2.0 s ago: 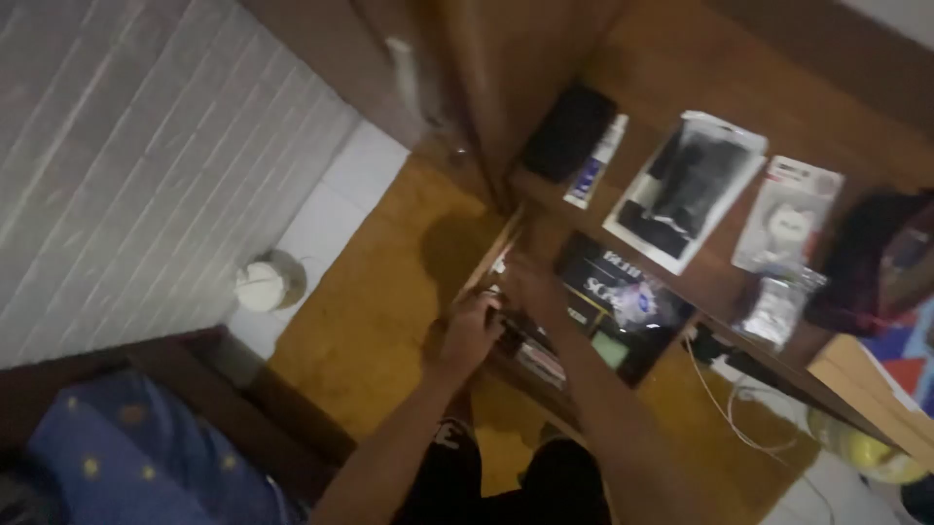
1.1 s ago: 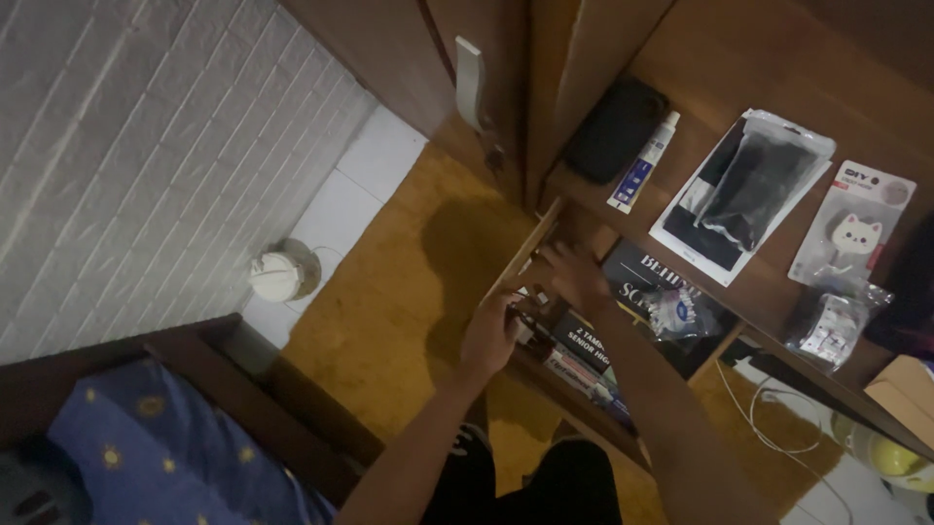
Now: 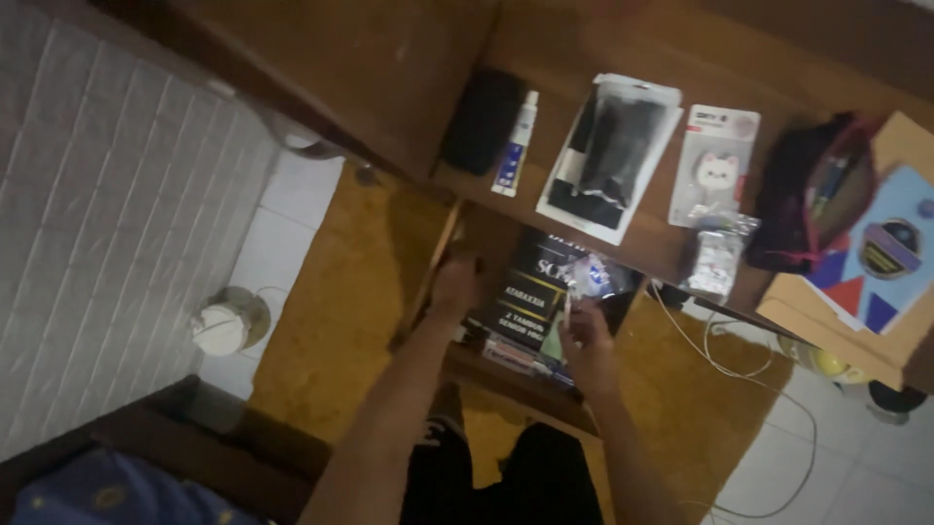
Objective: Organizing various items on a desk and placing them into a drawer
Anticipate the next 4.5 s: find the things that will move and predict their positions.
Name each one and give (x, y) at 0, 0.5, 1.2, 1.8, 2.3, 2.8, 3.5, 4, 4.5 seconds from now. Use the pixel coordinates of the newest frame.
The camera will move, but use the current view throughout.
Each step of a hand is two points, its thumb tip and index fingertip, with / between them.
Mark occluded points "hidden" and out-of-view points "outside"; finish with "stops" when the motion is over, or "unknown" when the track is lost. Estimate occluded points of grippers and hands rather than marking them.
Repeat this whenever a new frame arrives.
slim white pen: (568, 314) (882, 183) hidden hidden hidden hidden hidden hidden hidden
small dark stationery piece: (476, 267) (551, 301) (811, 222) hidden hidden hidden hidden hidden hidden
left hand: (474, 279)/(474, 260) (562, 300)/(553, 284) (819, 228)/(816, 199) (492, 277)/(489, 261) (476, 296)/(475, 283) (489, 287)/(502, 280) (473, 326)/(468, 318) (484, 274)/(485, 276) (470, 314)/(470, 318)
right hand: (563, 326)/(572, 313) (877, 203)/(886, 203) (811, 231)/(829, 213) (829, 184)/(831, 187) (682, 318)/(686, 301) (584, 334)/(588, 315) (546, 335)/(551, 330) (551, 343)/(552, 334) (554, 348)/(553, 340)

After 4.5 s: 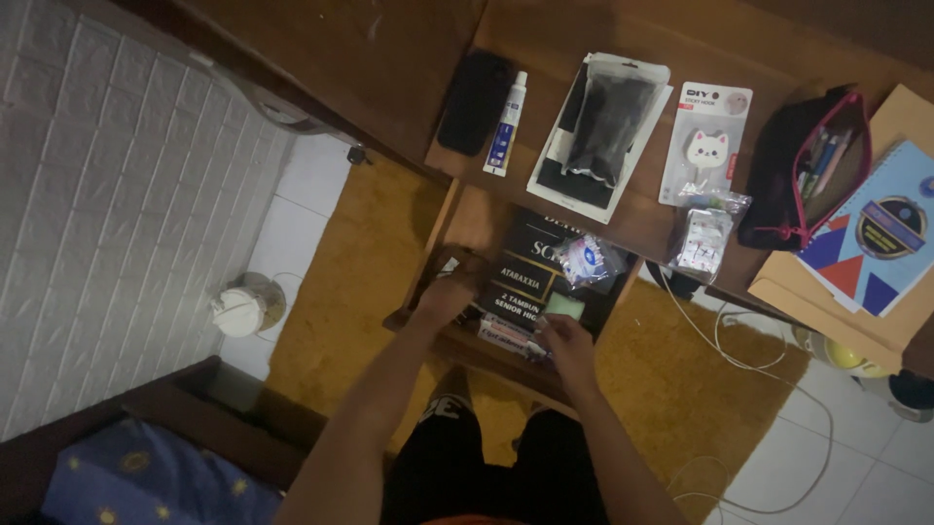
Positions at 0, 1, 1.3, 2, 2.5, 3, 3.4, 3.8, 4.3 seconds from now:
short silvery pen: (476, 308) (498, 292) (597, 269) (852, 121) hidden hidden hidden hidden hidden
left hand: (462, 293)/(462, 297) (501, 299)/(503, 283) (596, 272)/(587, 244) (560, 201)/(562, 190) (481, 296)/(493, 268) (462, 280)/(460, 288) (457, 283)/(460, 280) (459, 291)/(458, 286) (462, 274)/(466, 265)
right hand: (539, 325)/(539, 318) (524, 302)/(525, 291) (598, 299)/(604, 277) (840, 152)/(850, 150) (812, 180)/(825, 159) (483, 316)/(490, 309) (480, 312)/(482, 314) (474, 311)/(475, 314) (465, 308)/(472, 294)

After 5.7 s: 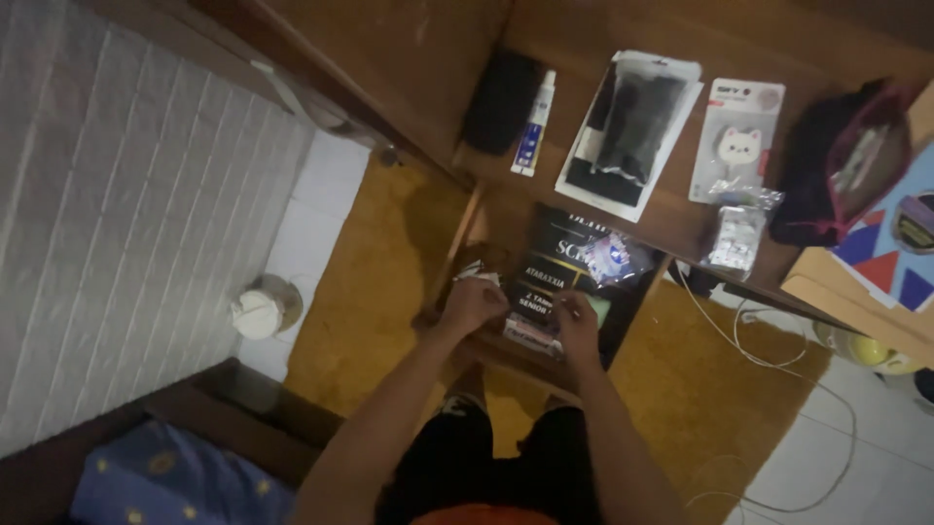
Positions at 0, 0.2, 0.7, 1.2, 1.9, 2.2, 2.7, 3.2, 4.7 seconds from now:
black pencil case with pink zipper: (846, 163) (846, 163) (846, 163) (846, 163) (846, 163) (846, 163) (846, 163) (823, 164) (836, 160)
green notepad: (595, 311) (595, 311) (595, 311) (595, 311) (595, 311) (576, 316) (872, 221) (861, 161) (834, 172)
small dark clip: (508, 308) (554, 301) (819, 211) (862, 167) hidden hidden hidden hidden hidden
left hand: (503, 303)/(501, 302) (543, 304)/(543, 297) (816, 212)/(808, 202) (862, 154)/(859, 149) (570, 316)/(556, 303) (549, 304)/(545, 298) (739, 230)/(724, 219) (841, 153)/(805, 144) (875, 151)/(834, 121)
right hand: (557, 306)/(556, 299) (573, 294)/(564, 295) (821, 215)/(830, 212) (849, 191)/(849, 181) (586, 330)/(606, 320) (591, 325)/(606, 323) (917, 253)/(910, 248) (904, 168)/(905, 151) (874, 154)/(887, 161)

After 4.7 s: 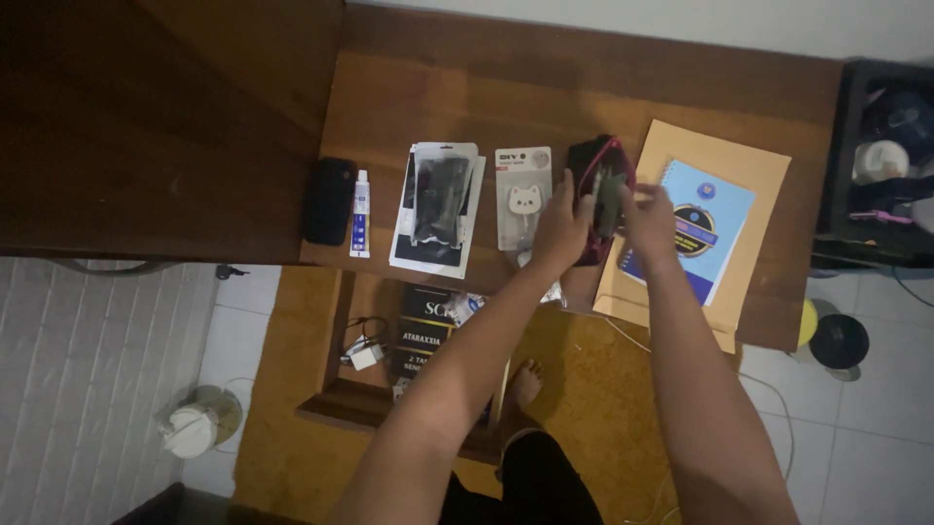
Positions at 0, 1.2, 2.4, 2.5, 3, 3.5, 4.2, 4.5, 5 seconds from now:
black pencil case with pink zipper: (600, 194) (588, 182) (597, 185) (594, 186) (593, 184) (586, 185) (600, 174) (601, 168) (609, 200)
green notepad: (609, 201) (598, 179) (603, 190) (600, 188) (606, 180) (606, 169) (595, 192) (598, 180) (609, 200)
left hand: (590, 193)/(569, 170) (598, 194)/(588, 205) (583, 179)/(585, 157) (588, 188)/(582, 161) (575, 202)/(583, 178) (573, 205)/(577, 176) (582, 183)/(563, 171) (598, 212)/(588, 187) (515, 185)/(529, 166)
right hand: (620, 186)/(639, 187) (613, 190)/(611, 185) (610, 165)/(607, 173) (610, 180)/(614, 167) (612, 191)/(624, 197) (625, 173)/(629, 181) (609, 189)/(615, 183) (606, 188)/(613, 182) (619, 200)/(623, 190)

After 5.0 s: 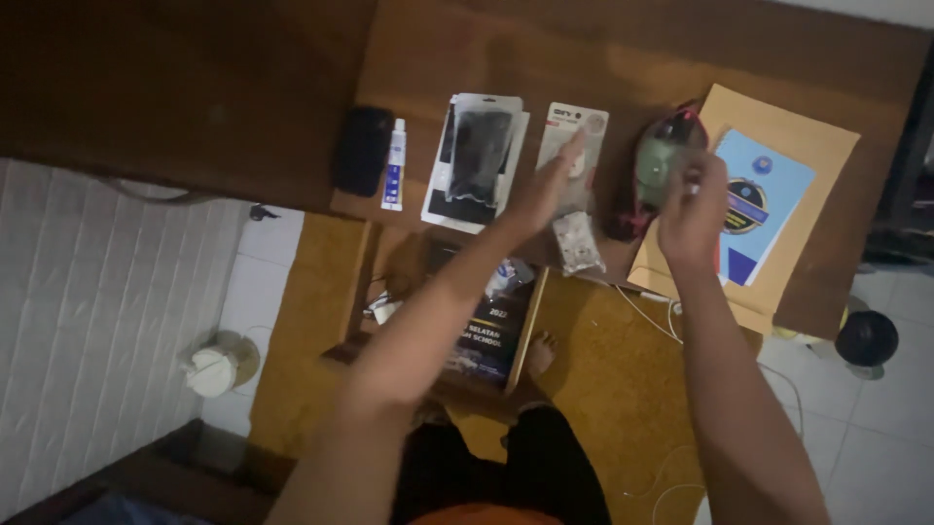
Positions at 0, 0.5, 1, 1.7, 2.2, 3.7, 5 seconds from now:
white charger with black cable: (384, 309) (384, 309) (384, 309) (402, 306) (383, 321) (505, 365) (747, 222)
left hand: (564, 145)/(581, 126) (329, 268)/(362, 246) (334, 315)/(337, 293) (389, 303)/(396, 296) (385, 339)/(381, 311) (494, 355)/(497, 346) (428, 330)/(423, 308)
right hand: (679, 170)/(686, 160) (552, 309)/(558, 293) (462, 350)/(467, 333) (437, 404)/(436, 389) (420, 388)/(420, 370) (511, 377)/(508, 375) (666, 304)/(668, 306)

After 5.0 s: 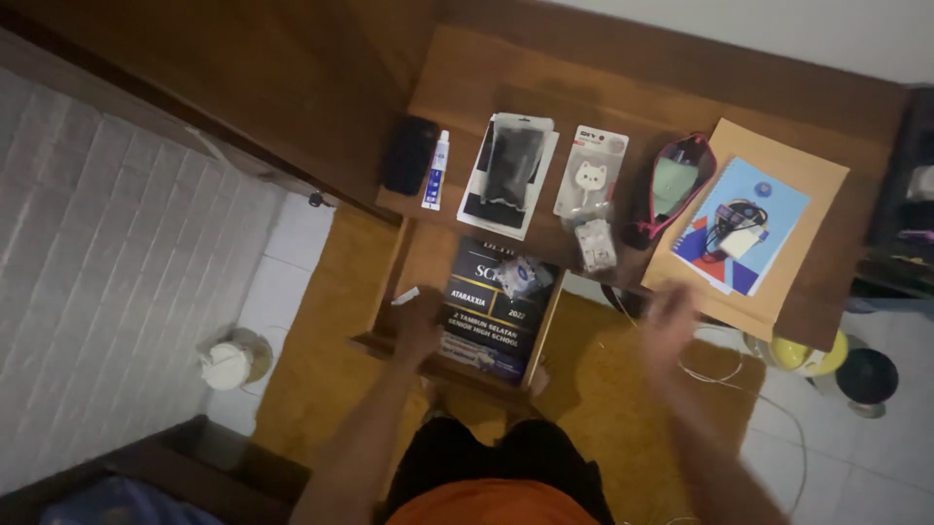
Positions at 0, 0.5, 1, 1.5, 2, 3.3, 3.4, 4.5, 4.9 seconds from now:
toothpaste box: (479, 357) (479, 351) (460, 340) (434, 239) (463, 159) (454, 155) stops
metal ruler: hidden hidden hidden hidden hidden (454, 349) (453, 347) (546, 190) (559, 164)
left hand: (448, 316)/(444, 295) (452, 337)/(443, 340) (430, 323)/(424, 320) (416, 241)/(407, 204) (444, 199)/(442, 193) (409, 331)/(412, 320) (409, 333)/(412, 320) (540, 267)/(539, 267) (535, 234)/(536, 249)
right hand: (668, 285)/(669, 288) (514, 360)/(514, 356) (471, 347)/(482, 336) (443, 270)/(451, 245) (458, 182)/(471, 175) (502, 363)/(504, 359) (499, 361)/(501, 356) (544, 231)/(553, 230) (550, 213)/(555, 200)

